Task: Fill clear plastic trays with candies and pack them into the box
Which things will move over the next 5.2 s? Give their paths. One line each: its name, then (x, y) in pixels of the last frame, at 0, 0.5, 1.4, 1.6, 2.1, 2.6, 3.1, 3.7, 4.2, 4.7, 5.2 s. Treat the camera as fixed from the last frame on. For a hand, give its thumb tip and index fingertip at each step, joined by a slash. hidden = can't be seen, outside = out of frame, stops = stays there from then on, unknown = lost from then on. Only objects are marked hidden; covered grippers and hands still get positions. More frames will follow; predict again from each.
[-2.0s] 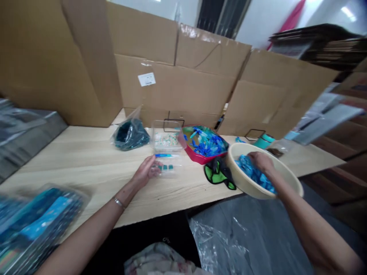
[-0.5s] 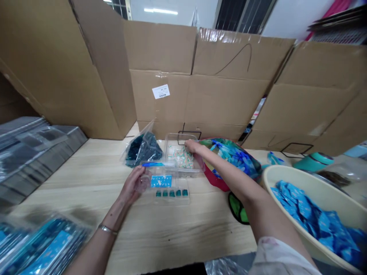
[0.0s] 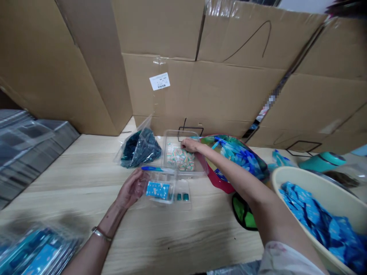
clear plastic tray with blue spoon: (157, 186) (161, 201) stops
blue patterned candy packet: (158, 190) (159, 208) (161, 209) stops
left hand: (142, 172)/(143, 169) (148, 179)/(152, 173) (151, 180)/(154, 176) (152, 181)/(155, 177) (152, 181)/(155, 177) (152, 181)/(155, 177) stops
right hand: (187, 149)/(183, 150) (188, 148)/(182, 149) (183, 153)/(180, 155) (183, 153)/(178, 155) (182, 155)/(182, 155) (183, 156)/(180, 155) (182, 153)/(181, 153) (181, 156)/(180, 154) (173, 154)/(176, 150) (175, 156)/(176, 153) (176, 155)/(174, 152)

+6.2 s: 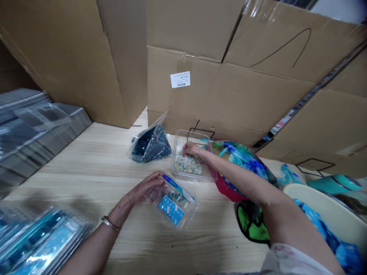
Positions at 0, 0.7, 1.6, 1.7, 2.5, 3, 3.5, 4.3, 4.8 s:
right hand: (179, 154)/(183, 153) (183, 155)/(181, 151) (180, 156)/(178, 154) (179, 157)/(178, 155) (181, 155)/(180, 152) (188, 154)/(187, 150) (180, 153)/(179, 151) stops

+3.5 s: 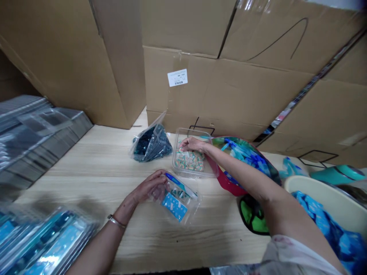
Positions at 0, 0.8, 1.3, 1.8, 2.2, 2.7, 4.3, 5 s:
clear plastic tray with blue spoon: (174, 199) (174, 199) (175, 199) (175, 197) (176, 198) (181, 194) (186, 196) (182, 198)
blue patterned candy packet: (175, 206) (175, 207) (175, 207) (175, 205) (176, 206) (182, 202) (190, 202) (187, 204)
small striped wrapped candy: hidden hidden hidden hidden hidden (182, 171) (170, 199) (167, 200)
left hand: (166, 178)/(168, 177) (166, 179)/(168, 178) (167, 178)/(168, 179) (166, 178)/(168, 177) (166, 178)/(168, 178) (169, 175)/(172, 180) stops
right hand: (180, 151)/(180, 149) (181, 153)/(178, 150) (182, 153)/(179, 151) (180, 154)/(178, 153) (180, 154)/(178, 154) (184, 172)/(185, 164) (239, 161)/(239, 157) (233, 158)/(232, 159)

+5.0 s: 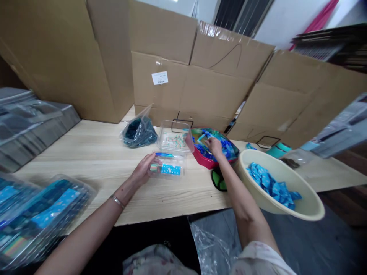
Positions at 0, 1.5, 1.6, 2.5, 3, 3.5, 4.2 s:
clear plastic tray with blue spoon: (167, 165) (137, 202) (143, 199) (117, 219) (46, 204) (41, 209) (66, 202)
clear insert with green candies: hidden (168, 156) (156, 169) (112, 210) (30, 201) (25, 208) (52, 201)
blue patterned candy packet: (171, 170) (144, 206) (150, 203) (126, 221) (60, 199) (57, 204) (77, 197)
small striped wrapped candy: (155, 167) (119, 213) (125, 210) (92, 251) (21, 233) (18, 243) (47, 229)
stack of filled candy trays: (49, 215) (49, 215) (49, 215) (49, 215) (49, 215) (62, 214) (82, 203)
left hand: (157, 152)/(160, 155) (116, 191)/(124, 192) (120, 189)/(129, 189) (77, 228)/(88, 215) outside outside/(19, 227) outside/(43, 220)
right hand: (207, 140)/(208, 143) (181, 158)/(181, 151) (172, 168)/(172, 159) (132, 189)/(134, 175) (55, 173)/(64, 170) (57, 175)/(52, 188) (79, 173)/(75, 182)

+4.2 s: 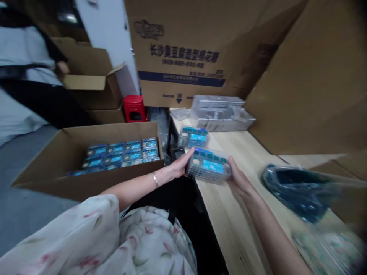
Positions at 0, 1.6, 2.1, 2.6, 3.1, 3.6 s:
left hand: (194, 148)/(200, 158) (196, 155)/(190, 150) (196, 156)/(192, 149) (197, 156)/(193, 149) (198, 156)/(194, 148) (200, 155)/(198, 147)

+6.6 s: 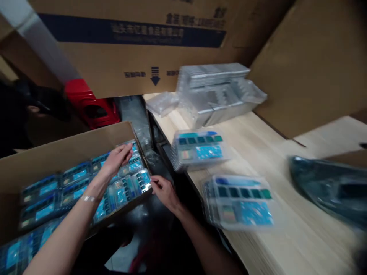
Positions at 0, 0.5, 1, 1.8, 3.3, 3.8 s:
clear plastic tray with blue spoon: (242, 204) (234, 194) (230, 191) (121, 201) hidden hidden
clear insert with green candies: (244, 192) (235, 185) (228, 181) (117, 193) hidden hidden
blue patterned candy packet: (256, 214) (242, 205) (239, 197) (130, 206) hidden hidden
small striped wrapped candy: (228, 214) (211, 202) (173, 212) (97, 230) hidden hidden
stack of filled candy trays: (236, 209) (236, 209) (236, 209) (236, 209) (236, 209) (238, 201)
left hand: (134, 149)/(135, 156) (253, 250)/(244, 182) (256, 235)/(243, 181) (115, 251)/(98, 206) (242, 268)/(231, 189) (237, 229)/(232, 183)

